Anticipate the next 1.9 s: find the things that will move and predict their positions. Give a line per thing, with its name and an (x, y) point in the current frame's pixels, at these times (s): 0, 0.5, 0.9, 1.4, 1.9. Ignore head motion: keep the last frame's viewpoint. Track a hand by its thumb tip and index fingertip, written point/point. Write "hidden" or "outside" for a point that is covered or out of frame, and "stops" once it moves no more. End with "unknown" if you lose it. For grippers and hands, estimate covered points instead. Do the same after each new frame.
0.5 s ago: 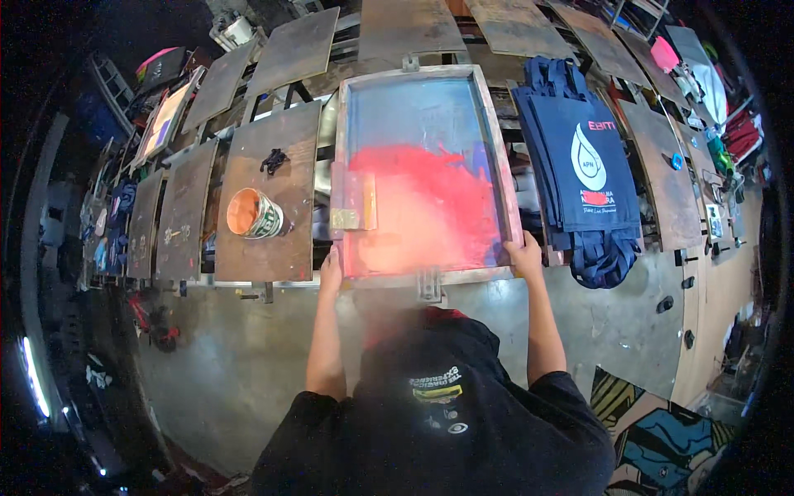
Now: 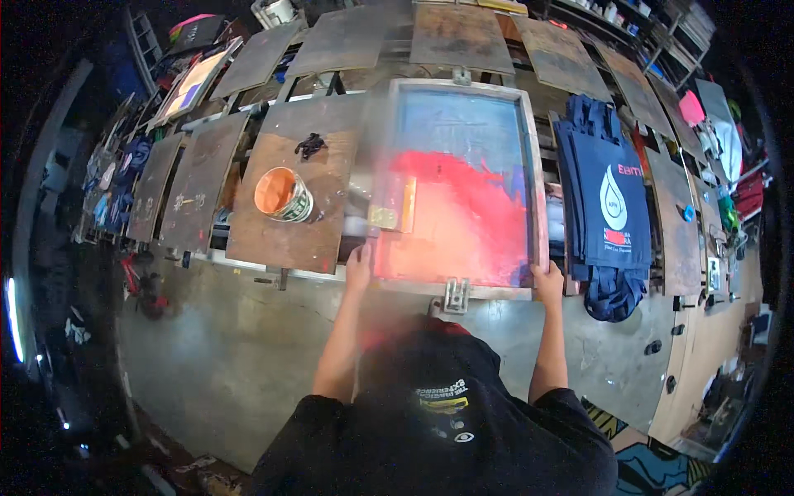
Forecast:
ink spatula with dark handle: hidden hidden (295, 196) (284, 193) (286, 176)
left hand: (366, 245)/(366, 245) (358, 258)/(358, 251) (296, 235)/(299, 232) (285, 239)/(289, 238) (294, 239)/(298, 236)
right hand: (533, 266)/(542, 265) (512, 225)/(525, 223) (327, 194)/(330, 171) (294, 185)/(293, 177) (308, 157)/(310, 154)

